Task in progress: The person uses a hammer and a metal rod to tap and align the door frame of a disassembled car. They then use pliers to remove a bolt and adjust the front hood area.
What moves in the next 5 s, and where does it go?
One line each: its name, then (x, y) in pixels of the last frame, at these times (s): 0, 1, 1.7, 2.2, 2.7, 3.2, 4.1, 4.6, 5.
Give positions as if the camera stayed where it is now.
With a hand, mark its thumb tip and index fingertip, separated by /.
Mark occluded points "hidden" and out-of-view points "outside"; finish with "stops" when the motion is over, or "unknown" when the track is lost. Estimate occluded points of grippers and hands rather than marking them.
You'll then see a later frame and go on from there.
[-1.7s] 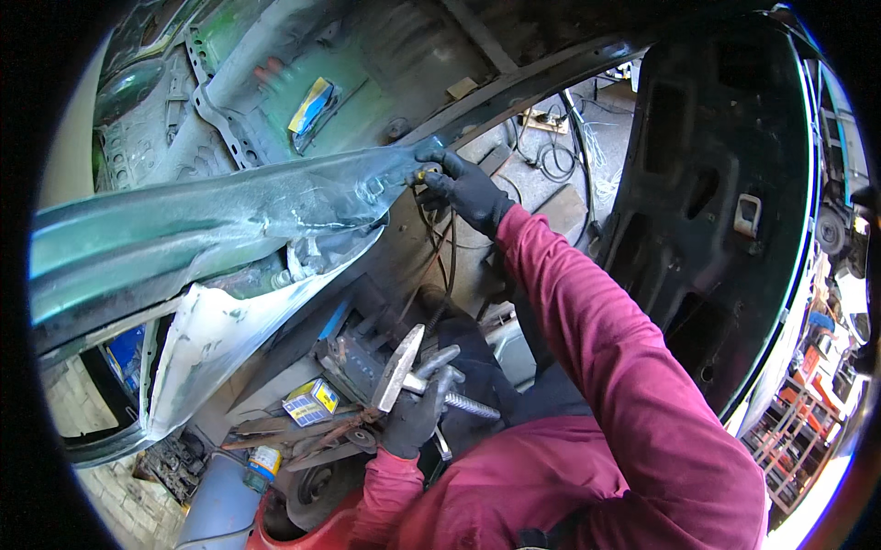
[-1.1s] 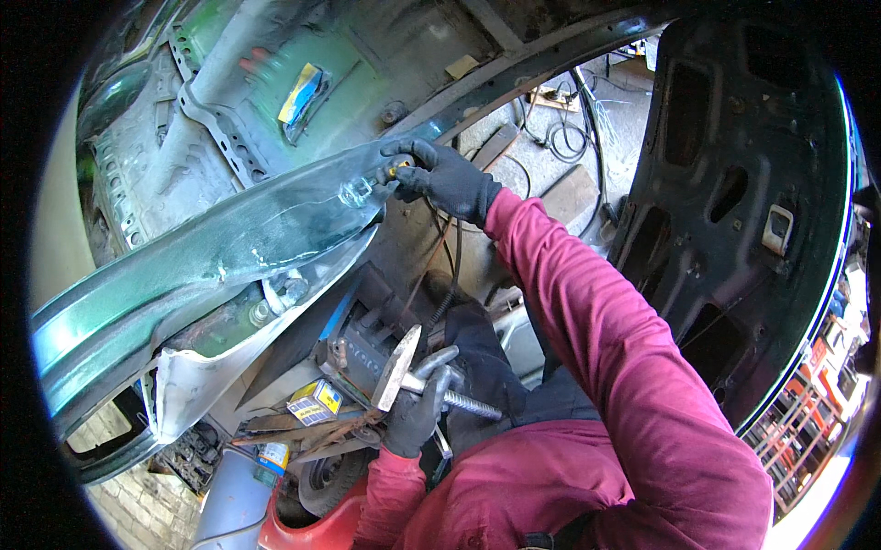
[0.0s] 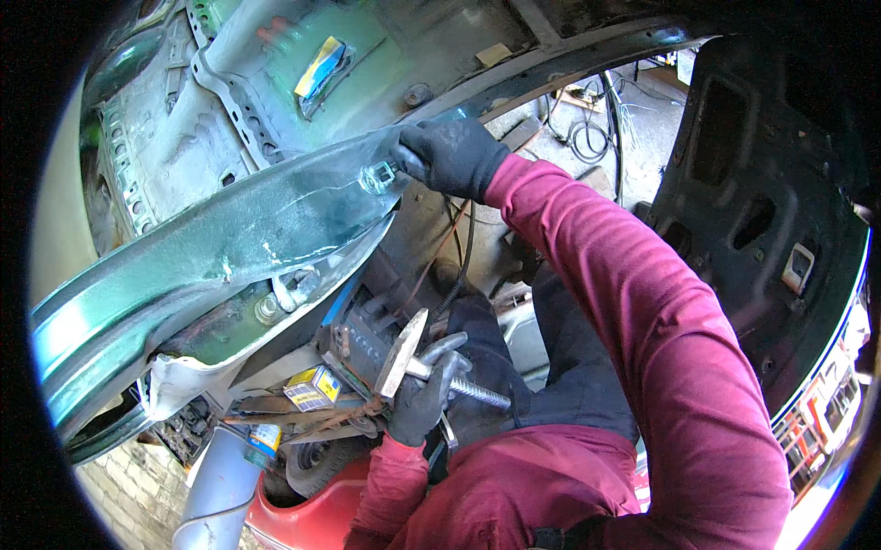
steel hammer with ribbed handle: (438, 378) (442, 349) (441, 362) (438, 362) (436, 362) (438, 361) (443, 382) (415, 429) (411, 453)
metal locking pliers: (445, 426) (452, 398) (448, 410) (447, 409) (447, 411) (451, 409) (451, 434) (425, 475) (419, 493)
stubby yellow and black screwdriver: (395, 165) (399, 165) (425, 149) (396, 167) (393, 164) (393, 165) (490, 199) (533, 216) (540, 376)
left hand: (451, 354)/(460, 340) (448, 324)/(461, 314) (446, 337)/(460, 325) (443, 336)/(457, 328) (440, 337)/(456, 329) (443, 337)/(456, 327) (446, 363)/(463, 355) (422, 417)/(440, 397) (429, 455)/(447, 429)
right hand: (401, 153)/(405, 149) (413, 158)/(411, 149) (448, 164)/(441, 143) (421, 165)/(407, 152) (411, 163)/(409, 148) (418, 164)/(400, 146) (423, 153)/(426, 148) (514, 230)/(538, 216) (535, 381)/(541, 354)

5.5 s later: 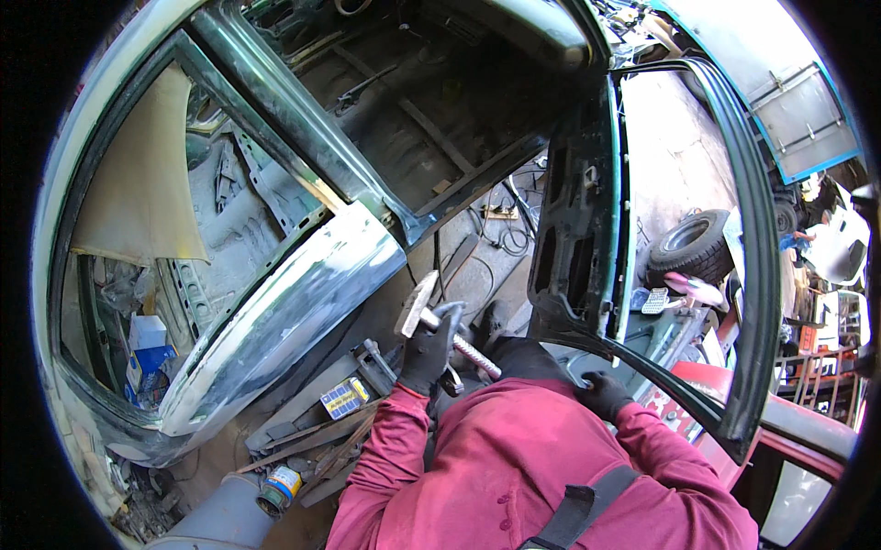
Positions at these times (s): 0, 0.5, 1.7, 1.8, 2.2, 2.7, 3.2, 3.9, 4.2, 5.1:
steel hammer with ribbed handle: (443, 330) (399, 378) (485, 308) (514, 273) (619, 173) (696, 148) (678, 133) (667, 49) (644, 38) (656, 31)
metal locking pliers: (450, 378) (412, 407) (457, 361) (480, 337) (587, 228) (655, 173) (636, 139) (635, 128) (662, 132) (675, 124)
stubby yellow and black screwdriver: hidden hidden (510, 305) (517, 286) (608, 208) (689, 186) (683, 164) (675, 61) (647, 38) (664, 67)
dark green front car door: (592, 227) (563, 205) (542, 120) stops
left hand: (456, 311)/(463, 307) (393, 345)/(403, 341) (452, 297)/(455, 296) (478, 268)/(478, 269) (588, 180)/(580, 190) (669, 160)/(662, 161) (648, 128)/(644, 135) (628, 106)/(624, 113) (644, 107)/(638, 113) (649, 96)/(645, 99)
right hand: (577, 391)/(587, 375) (541, 301)/(531, 304) (490, 323)/(472, 312) (499, 306)/(479, 295) (591, 217)/(566, 223) (670, 187)/(660, 190) (669, 166)/(664, 170) (666, 68)/(661, 63) (642, 44)/(634, 39) (658, 80)/(649, 71)

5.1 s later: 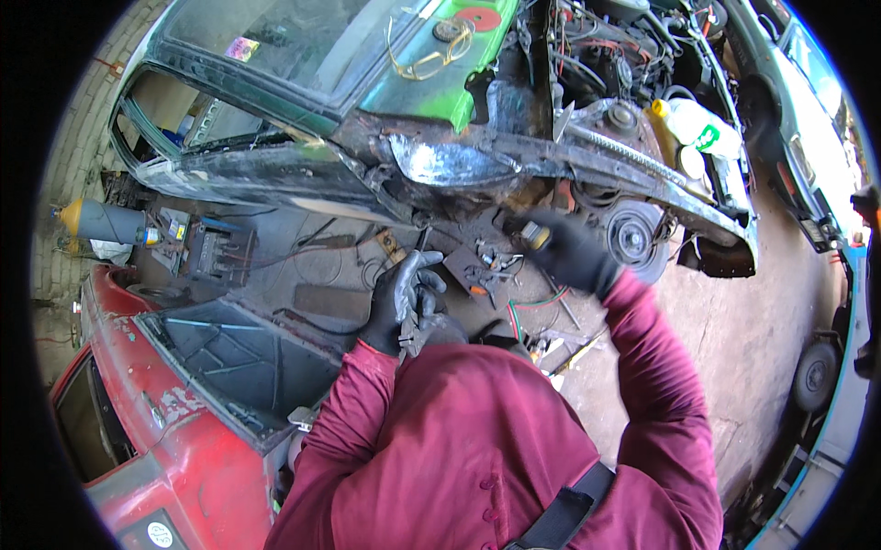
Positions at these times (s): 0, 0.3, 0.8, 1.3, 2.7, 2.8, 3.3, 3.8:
metal locking pliers: (412, 334) (408, 290) (524, 164) (535, 87) stops
stubby yellow and black screwdriver: (534, 235) (469, 272) (567, 195) hidden (507, 85) (514, 102) (514, 102) hidden
left hand: (409, 252)/(438, 258) (389, 190)/(444, 188) (393, 204)/(422, 204) (377, 313)/(385, 313) (393, 373)/(394, 366) (392, 366)/(394, 363) (379, 371)/(382, 370) (383, 368)/(386, 365)
right hand: (523, 254)/(517, 222) (448, 298)/(436, 270) (544, 197)/(540, 185) (551, 98)/(566, 97) (515, 115)/(521, 99) (514, 155)/(523, 152) (493, 206)/(496, 174) (478, 175)/(475, 146)

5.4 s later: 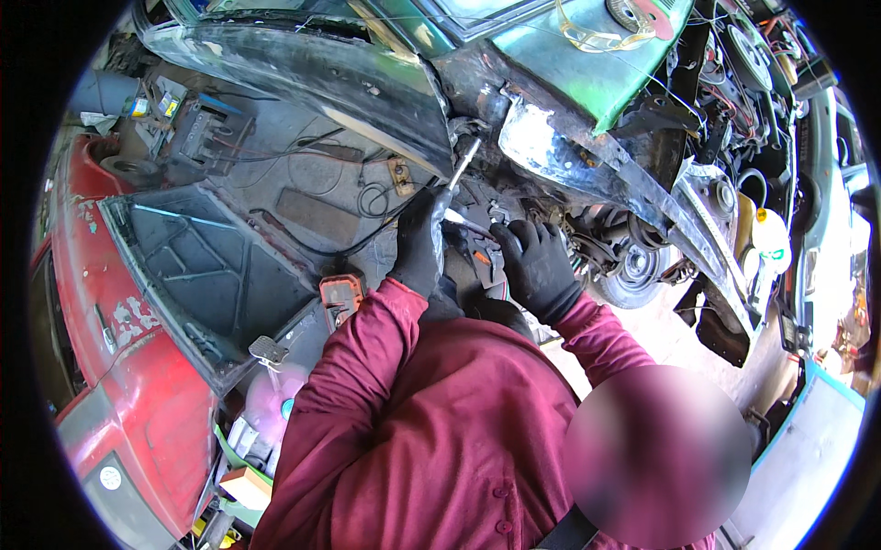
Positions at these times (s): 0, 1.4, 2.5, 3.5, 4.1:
ratchet wrench with socket extension: (454, 213) (449, 212) (462, 237) (448, 191) (448, 186)
left hand: (444, 195)/(456, 192) (447, 177)/(463, 190) (460, 214)/(476, 222) (450, 185)/(462, 196) (442, 180)/(459, 188)
right hand: (509, 256)/(496, 227) (482, 243)/(485, 231) (481, 272)/(483, 253) (458, 223)/(462, 214) (451, 231)/(452, 219)

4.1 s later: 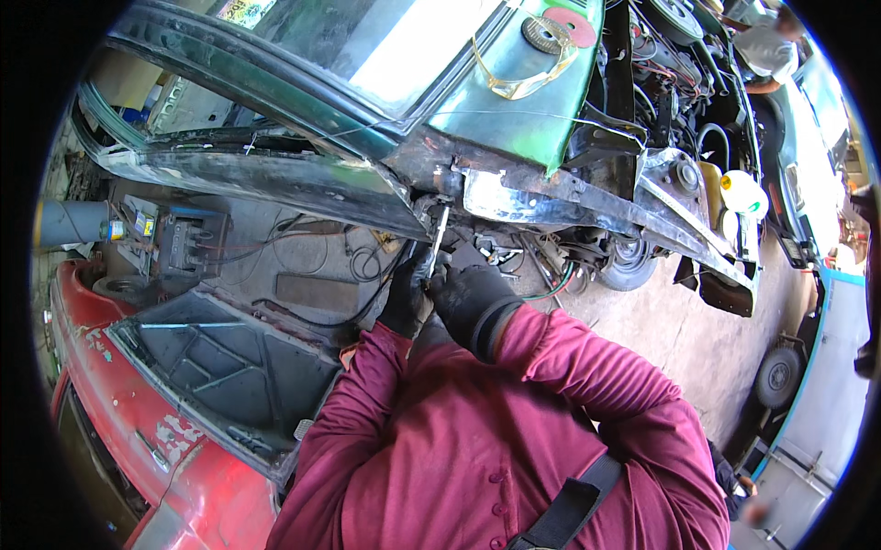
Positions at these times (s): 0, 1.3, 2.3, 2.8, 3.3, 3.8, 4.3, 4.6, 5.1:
ratchet wrench with socket extension: (432, 258) (416, 258) (416, 258) (425, 272) (427, 277) (432, 274) stops
left hand: (425, 253)/(442, 255) (414, 235)/(421, 243) (417, 230)/(424, 239) (416, 246)/(433, 252) (425, 248)/(435, 258) (428, 227)/(439, 229) (425, 236)/(437, 239) (423, 236)/(436, 245) (428, 237)/(437, 246)
right hand: (448, 302)/(445, 289) (455, 302)/(461, 294) (435, 298)/(438, 288) (462, 305)/(461, 284) (470, 302)/(473, 286) (324, 247)/(334, 237) (472, 307)/(469, 281) (482, 310)/(484, 291) (468, 297)/(472, 280)

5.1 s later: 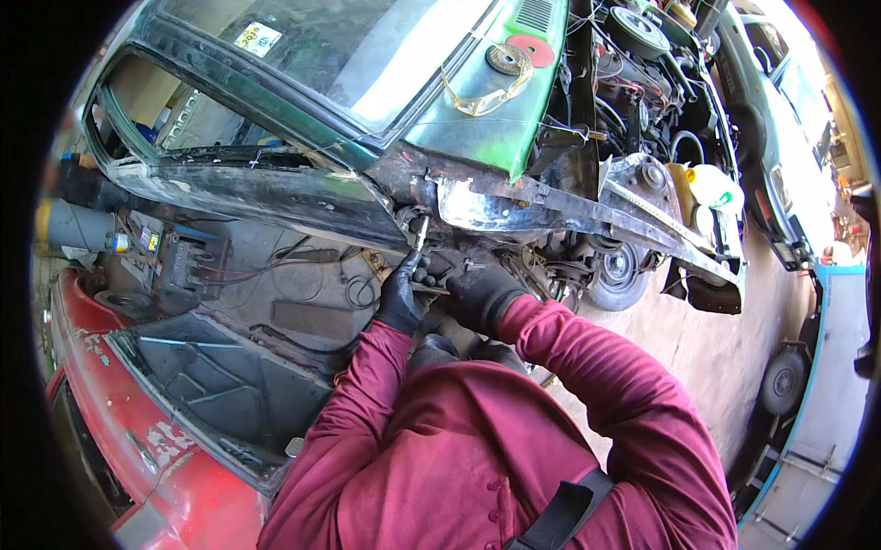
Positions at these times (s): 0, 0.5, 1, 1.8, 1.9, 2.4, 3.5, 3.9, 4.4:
ratchet wrench with socket extension: (416, 282) (416, 288) (409, 279) (425, 283) (426, 285) (413, 280) (440, 329) (436, 292) (434, 287)
left hand: (412, 251)/(421, 259) (407, 260)/(418, 268) (405, 248)/(415, 255) (416, 250)/(426, 265) (417, 251)/(424, 268) (411, 248)/(422, 259) (433, 309)/(439, 309) (430, 278)/(436, 280) (428, 278)/(434, 277)
right hand: (449, 303)/(452, 288) (446, 311)/(450, 296) (440, 305)/(446, 291) (456, 308)/(461, 295) (456, 311)/(462, 298) (445, 307)/(456, 296) (464, 345)/(470, 338) (457, 306)/(462, 299) (451, 302)/(458, 297)

